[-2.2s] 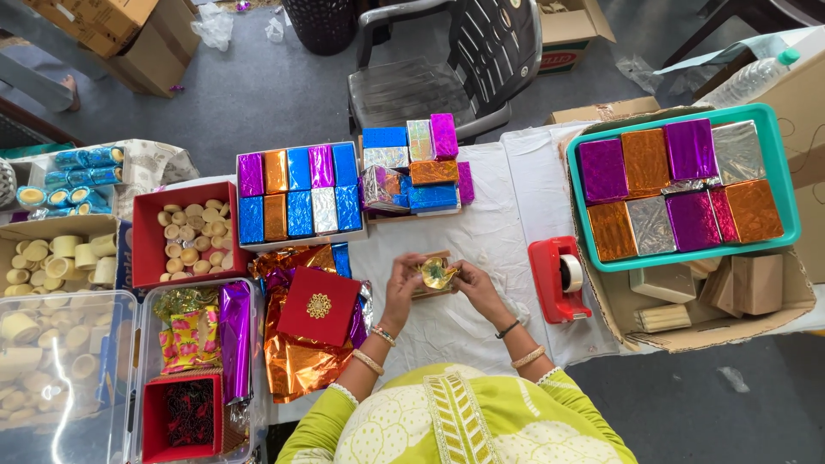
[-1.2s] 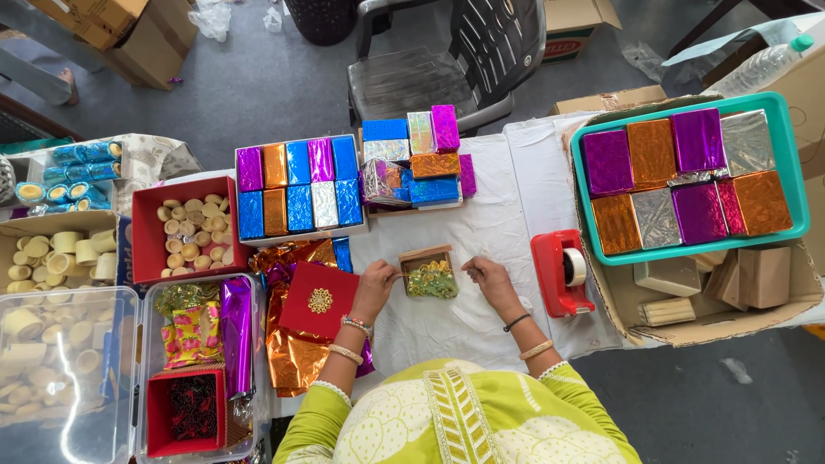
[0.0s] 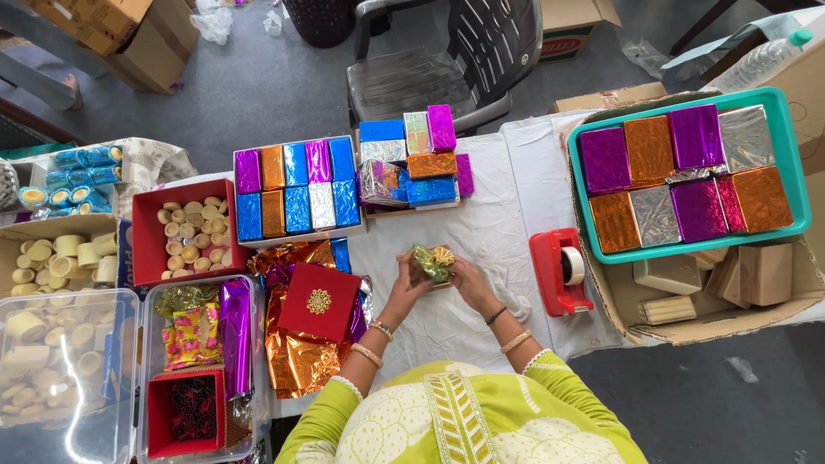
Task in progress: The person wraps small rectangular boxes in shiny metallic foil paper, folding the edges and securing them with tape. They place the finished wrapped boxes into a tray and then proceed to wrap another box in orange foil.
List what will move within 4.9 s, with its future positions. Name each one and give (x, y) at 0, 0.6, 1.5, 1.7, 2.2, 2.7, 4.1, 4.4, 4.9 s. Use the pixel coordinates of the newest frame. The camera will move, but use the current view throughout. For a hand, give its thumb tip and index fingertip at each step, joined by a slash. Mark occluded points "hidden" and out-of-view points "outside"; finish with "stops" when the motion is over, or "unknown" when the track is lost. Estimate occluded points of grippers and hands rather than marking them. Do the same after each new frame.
left hand: (431, 281)/(418, 250) (422, 279)/(425, 268) (429, 303)/(428, 281) (424, 303)/(425, 279) (424, 305)/(423, 288) (420, 300)/(426, 275) (417, 293)/(424, 271) (416, 297)/(423, 276) (417, 301)/(423, 276)
right hand: (449, 263)/(438, 256) (438, 271)/(439, 267) (449, 269)/(447, 258) (454, 271)/(453, 263) (448, 272)/(443, 265) (439, 269)/(442, 264) (440, 265)/(440, 251) (443, 267)/(435, 262) (437, 272)/(441, 259)

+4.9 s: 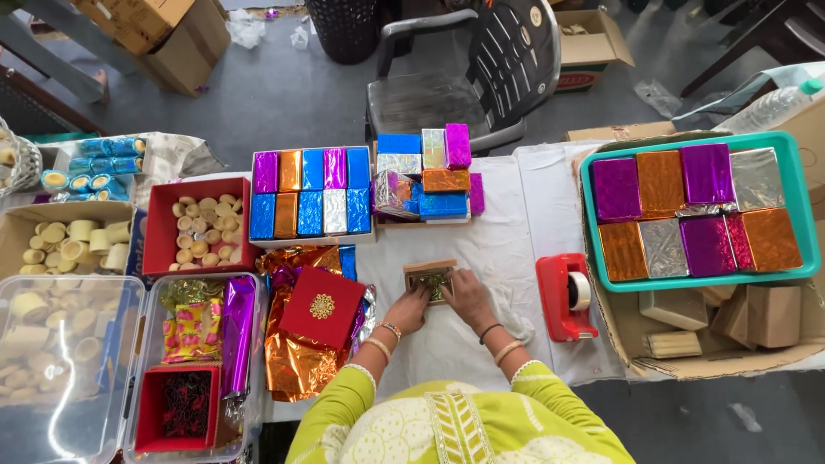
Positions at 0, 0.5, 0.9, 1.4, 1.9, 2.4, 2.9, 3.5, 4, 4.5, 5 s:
orange foil sheet: (300, 360) (300, 360) (300, 360) (300, 360) (300, 360) (300, 360) (300, 360) (319, 363) (318, 360) (320, 361) (298, 336)
left hand: (421, 316)/(429, 291) (418, 317)/(428, 293) (425, 315)/(428, 294) (425, 314)/(428, 297) (405, 324)/(413, 310) (406, 306)/(415, 293) (390, 318)/(397, 300) (298, 346)/(274, 330) (284, 345)/(278, 348) (277, 343)/(263, 335) (266, 325)/(255, 320)
right hand: (444, 287)/(449, 275) (446, 288)/(443, 286) (460, 281)/(459, 265) (449, 296)/(443, 280) (446, 301)/(443, 282) (449, 307)/(441, 288) (445, 307)/(439, 262) (419, 300)/(418, 280) (364, 320)/(348, 308) (339, 329)/(313, 313) (324, 319)/(312, 300)

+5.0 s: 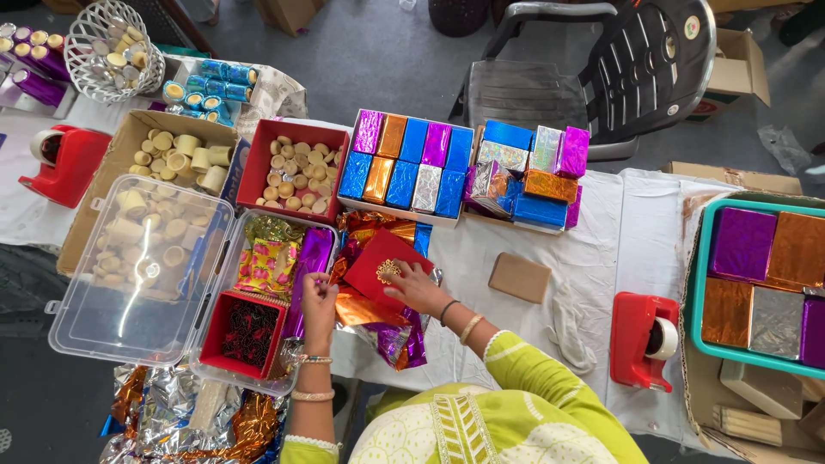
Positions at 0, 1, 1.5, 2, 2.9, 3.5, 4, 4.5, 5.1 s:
red lid with gold ornament: (388, 271) (410, 262) (410, 262) (410, 262) (410, 262) (408, 269) stops
orange foil sheet: (361, 304) (375, 273) (402, 280) (383, 281) (432, 329) (449, 324) (482, 252) (519, 309) (510, 317)
purple foil sheet: (398, 340) (364, 327) (369, 316) (367, 317) (377, 327) (381, 326) (379, 318) (379, 307) (379, 307)
left hand: (336, 286)/(327, 279) (405, 306)/(368, 284) (400, 290)/(368, 277) (399, 293)/(384, 288) (385, 308)/(379, 292) (370, 294)/(372, 289) (361, 295)/(362, 289) (472, 329)/(475, 311) (471, 326)/(476, 293)
right hand: (389, 296)/(381, 273) (399, 273)/(397, 267) (436, 290)/(441, 285) (420, 273)/(418, 262) (431, 312)/(431, 302) (420, 285)/(416, 274) (503, 275)/(498, 261) (492, 333)/(488, 319) (519, 289)/(532, 263)

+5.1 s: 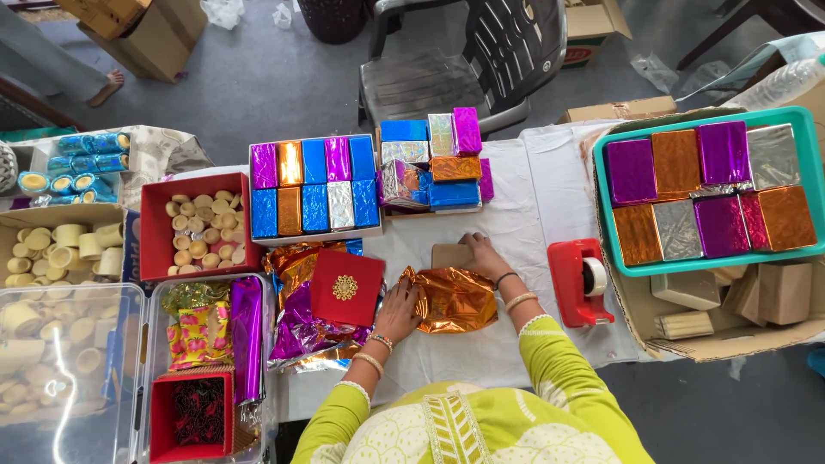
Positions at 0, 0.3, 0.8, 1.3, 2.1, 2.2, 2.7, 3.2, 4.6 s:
small brown hinged box: (455, 258) (460, 261) (522, 266) (456, 283) stops
red lid with gold ornament: (346, 287) (346, 287) (346, 287) (346, 287) (335, 286) (334, 281) (370, 292) (330, 310) (319, 288)
orange foil sheet: (451, 299) (448, 300) (445, 288) (438, 294) (423, 287) (423, 287) (423, 287) (423, 287) (433, 287)
purple foil sheet: (309, 326) (309, 326) (309, 326) (309, 326) (303, 344) (298, 346) (301, 314) (321, 263) (322, 301)
left hand: (421, 319)/(416, 286) (421, 318)/(418, 283) (422, 316)/(422, 281) (418, 316)/(416, 285) (306, 361)/(304, 340) (304, 361)/(295, 344) (314, 355)/(312, 343) (315, 329)/(285, 310) (391, 330)/(394, 314)
right hand: (455, 269)/(460, 242) (472, 272)/(471, 254) (526, 268)/(525, 258) (459, 280)/(476, 274) (345, 290)/(329, 283) (337, 283)/(334, 280) (381, 290)/(378, 283) (343, 316)/(334, 310) (483, 314)/(480, 310)

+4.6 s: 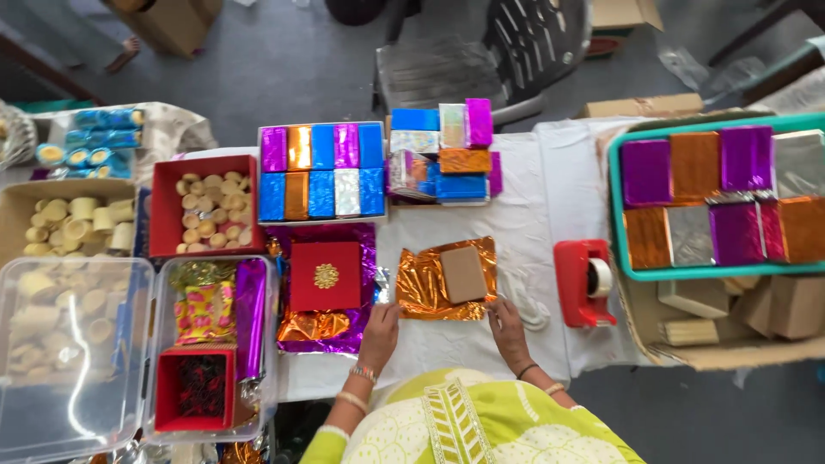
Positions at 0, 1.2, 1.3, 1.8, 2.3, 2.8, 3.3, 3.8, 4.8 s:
left hand: (395, 321)/(399, 307) (423, 316)/(424, 289) (424, 316)/(424, 290) (425, 316)/(426, 290) (425, 316)/(426, 289) (425, 316)/(425, 288) (418, 315)/(412, 298) (407, 267)/(401, 265) (420, 302)/(412, 277)
right hand: (488, 312)/(485, 308) (484, 294)/(492, 280) (480, 300)/(487, 281) (486, 300)/(489, 287) (482, 297)/(491, 286) (486, 303)/(493, 289) (498, 304)/(499, 289) (428, 261)/(425, 251) (429, 294)/(428, 282)

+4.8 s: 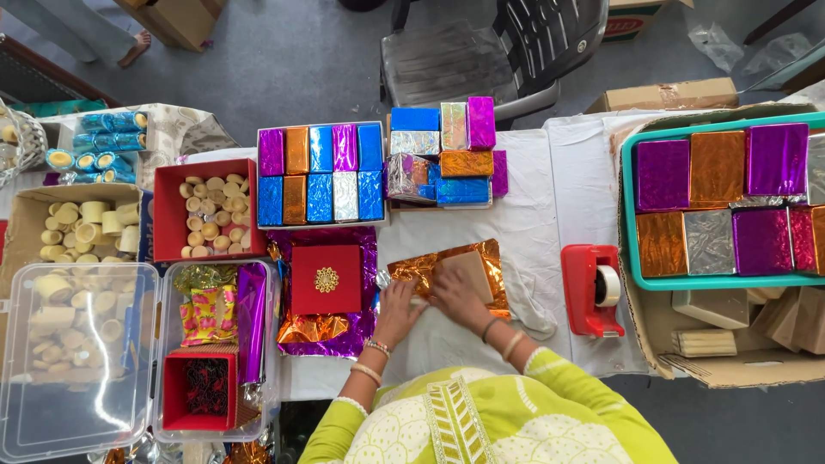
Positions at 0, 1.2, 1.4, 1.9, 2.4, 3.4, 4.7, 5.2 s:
small brown hinged box: (468, 276) (468, 276) (468, 276) (468, 276) (468, 276) (468, 276) (494, 262) (489, 260)
left hand: (425, 304)/(416, 279) (407, 307)/(400, 316) (406, 309)/(400, 318) (393, 296)/(388, 296) (387, 286)/(386, 288) (392, 285)/(390, 285) (392, 293)/(389, 266) (407, 298)/(407, 261)
right hand: (434, 296)/(432, 284) (415, 292)/(401, 272) (414, 297)/(399, 272) (408, 302)/(397, 266) (412, 304)/(399, 266) (465, 357)/(456, 342) (482, 292)/(500, 253) (459, 280)/(472, 253)

